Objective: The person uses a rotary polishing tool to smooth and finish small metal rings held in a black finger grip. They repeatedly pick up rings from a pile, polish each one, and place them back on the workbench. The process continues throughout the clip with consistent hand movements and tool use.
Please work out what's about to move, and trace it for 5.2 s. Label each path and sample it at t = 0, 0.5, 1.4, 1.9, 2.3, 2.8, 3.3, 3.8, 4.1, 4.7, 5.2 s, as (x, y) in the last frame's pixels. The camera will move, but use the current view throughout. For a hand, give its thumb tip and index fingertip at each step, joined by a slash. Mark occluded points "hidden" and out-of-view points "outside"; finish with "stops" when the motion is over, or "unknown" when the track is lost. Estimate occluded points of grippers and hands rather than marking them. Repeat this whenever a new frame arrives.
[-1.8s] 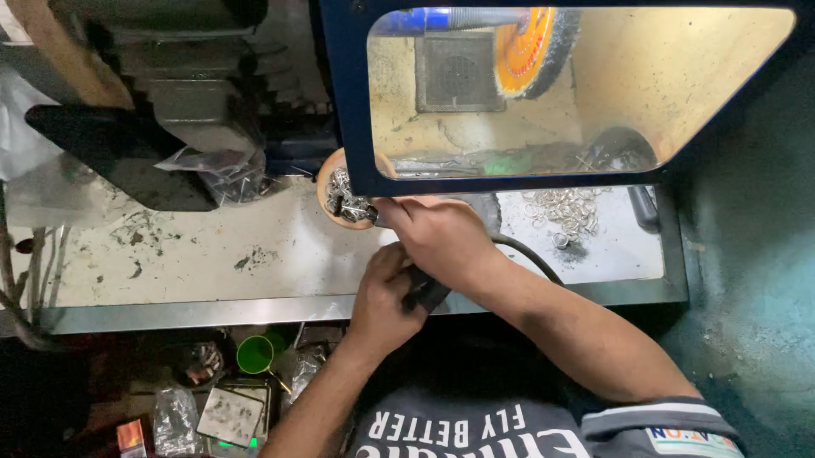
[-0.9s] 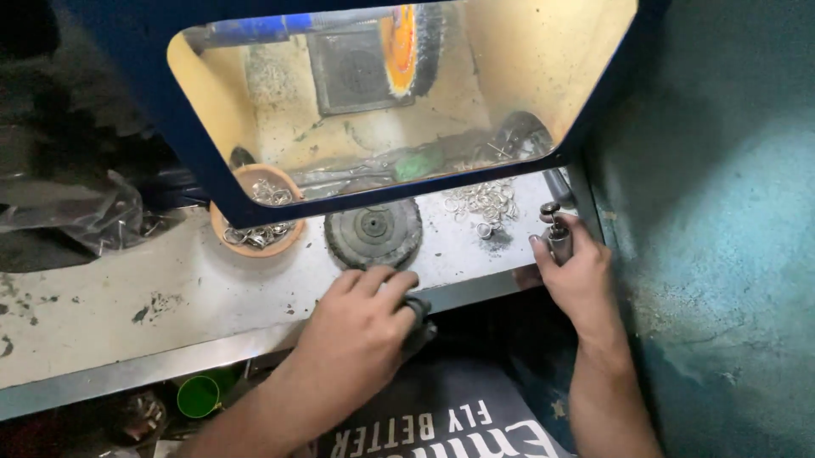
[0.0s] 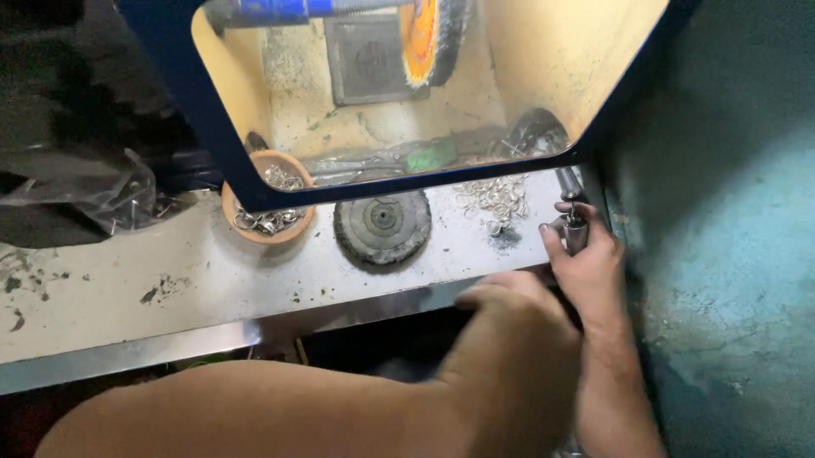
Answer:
grey rotary polishing handpiece: (576, 234) (549, 180) (547, 177) (541, 149) (458, 217) (428, 226) (498, 232) (532, 201) (511, 225) (471, 199) (475, 201)
small silver ring: hidden (346, 298) (355, 292) (351, 290) (348, 285) (405, 246) (406, 251) (407, 251) (408, 251) (427, 212) (427, 218)
left hand: (561, 348)/(526, 285) (391, 279)/(375, 254) (392, 277)/(386, 248) (392, 277)/(380, 246) (391, 266)/(384, 245) (378, 274)/(378, 253) (375, 263)/(399, 243) (377, 260)/(390, 250) (384, 262)/(395, 247) (428, 227)/(417, 204) (416, 229)/(415, 221)
right hand: (548, 230)/(560, 210) (535, 179)/(543, 154) (524, 173)/(538, 137) (521, 167)/(531, 132) (438, 236)/(448, 195) (409, 247)/(411, 196) (471, 245)/(492, 207) (499, 207)/(543, 175) (490, 232)/(510, 213) (460, 204)/(478, 184) (466, 207)/(480, 187)

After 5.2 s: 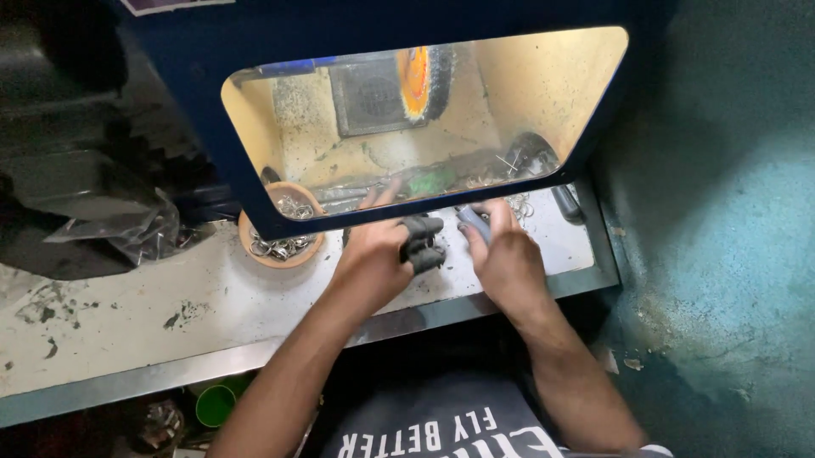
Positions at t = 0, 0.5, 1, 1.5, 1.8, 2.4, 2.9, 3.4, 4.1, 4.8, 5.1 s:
grey rotary polishing handpiece: (475, 224) (452, 237) (469, 255) (454, 270) stops
small silver ring: (429, 242) (412, 271) stops
left hand: (420, 253)/(419, 245) (395, 282)/(406, 260) (416, 281)/(408, 261) stops
right hand: (466, 230)/(479, 210) (423, 268)/(451, 218) (453, 263)/(463, 244) (434, 276)/(443, 253) stops

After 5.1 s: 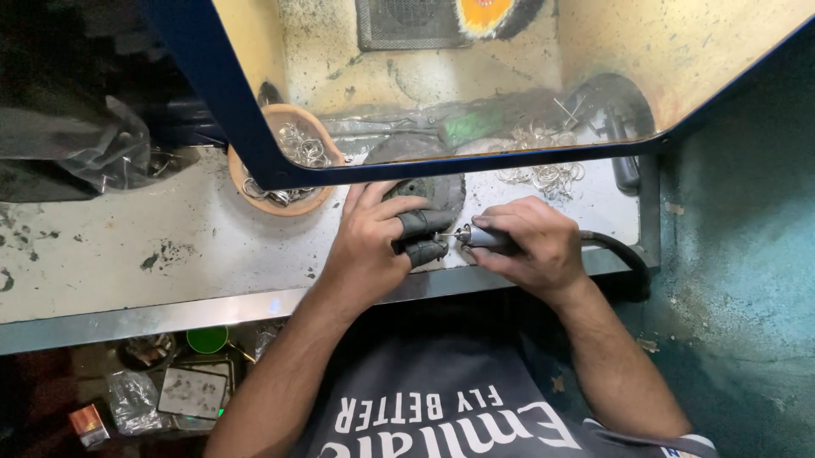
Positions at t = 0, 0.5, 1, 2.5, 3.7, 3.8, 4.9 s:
grey rotary polishing handpiece: (485, 237) (484, 237) (486, 238) (552, 229) (548, 243) stops
left hand: (439, 245)/(436, 220) (439, 246)/(436, 223) (433, 244)/(428, 224) (449, 247)/(431, 223) (247, 213)/(245, 168) (287, 219)/(248, 192) (279, 224)/(255, 218)
right hand: (467, 246)/(477, 222) (467, 243)/(475, 220) (469, 246)/(478, 222) (521, 230)/(556, 216) (525, 246)/(551, 221) stops

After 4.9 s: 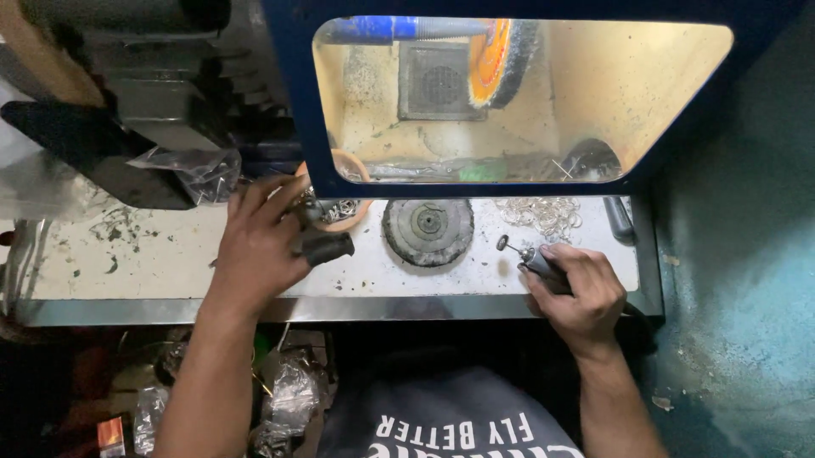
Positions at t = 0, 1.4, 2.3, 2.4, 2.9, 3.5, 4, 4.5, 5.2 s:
grey rotary polishing handpiece: (545, 268) (604, 229) (605, 234) (606, 236) (601, 215) (461, 246) (480, 235) (488, 235) (516, 212)
left hand: (321, 232)/(304, 226) (443, 302)/(437, 273) (440, 300)/(432, 272) (439, 300)/(431, 273) (429, 293)/(416, 287) (422, 289)/(419, 279) (433, 272)/(420, 253) (426, 269)/(433, 253) (454, 271)/(441, 246)
right hand: (522, 267)/(545, 256) (590, 231)/(604, 211) (581, 244)/(607, 217) (578, 244)/(607, 215) (582, 220)/(602, 205) (453, 259)/(455, 239) (451, 253)/(475, 219) (453, 257)/(487, 213) (499, 210)/(526, 198)

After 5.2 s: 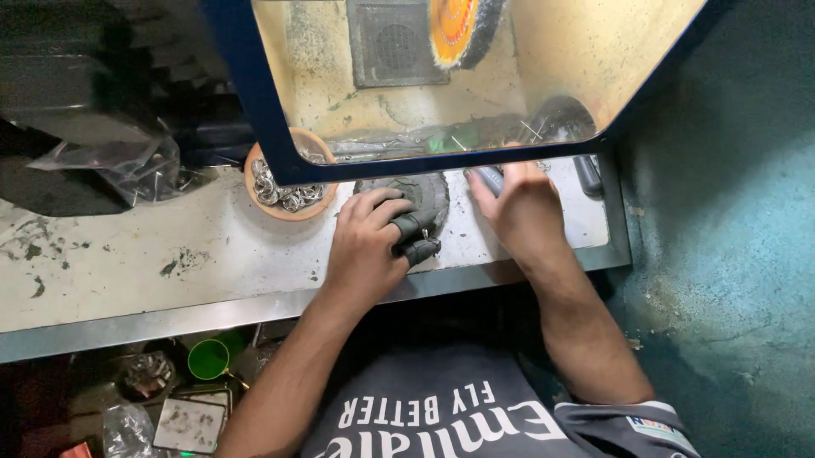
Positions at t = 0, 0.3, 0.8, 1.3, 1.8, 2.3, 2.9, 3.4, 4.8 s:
grey rotary polishing handpiece: (490, 179) (491, 180) (501, 213) (475, 235) stops
right hand: (474, 179)/(500, 165) (477, 181)/(498, 171) (481, 219)/(503, 204) (457, 239)/(469, 220) stops

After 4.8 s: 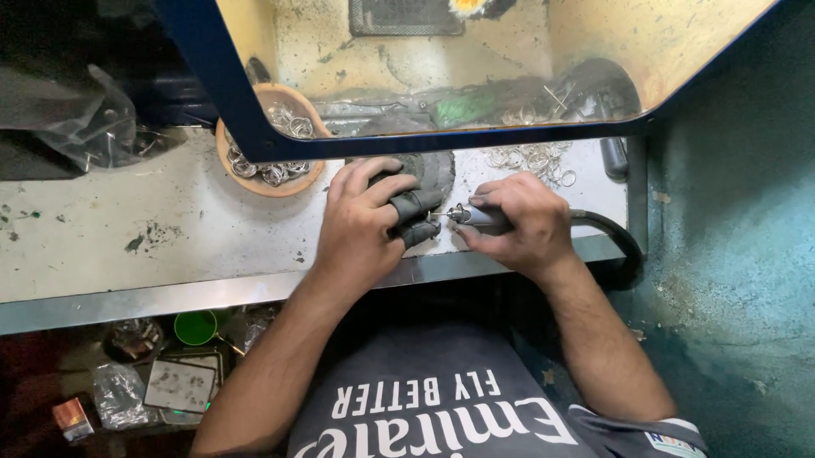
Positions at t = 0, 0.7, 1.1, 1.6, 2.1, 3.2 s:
grey rotary polishing handpiece: (480, 216) (480, 216) (480, 215) (480, 217) (480, 218) (533, 206)
right hand: (455, 222)/(476, 204) (456, 222)/(477, 204) (456, 222)/(477, 202) (458, 221)/(478, 204) (456, 221)/(476, 203) (502, 207)/(535, 194)

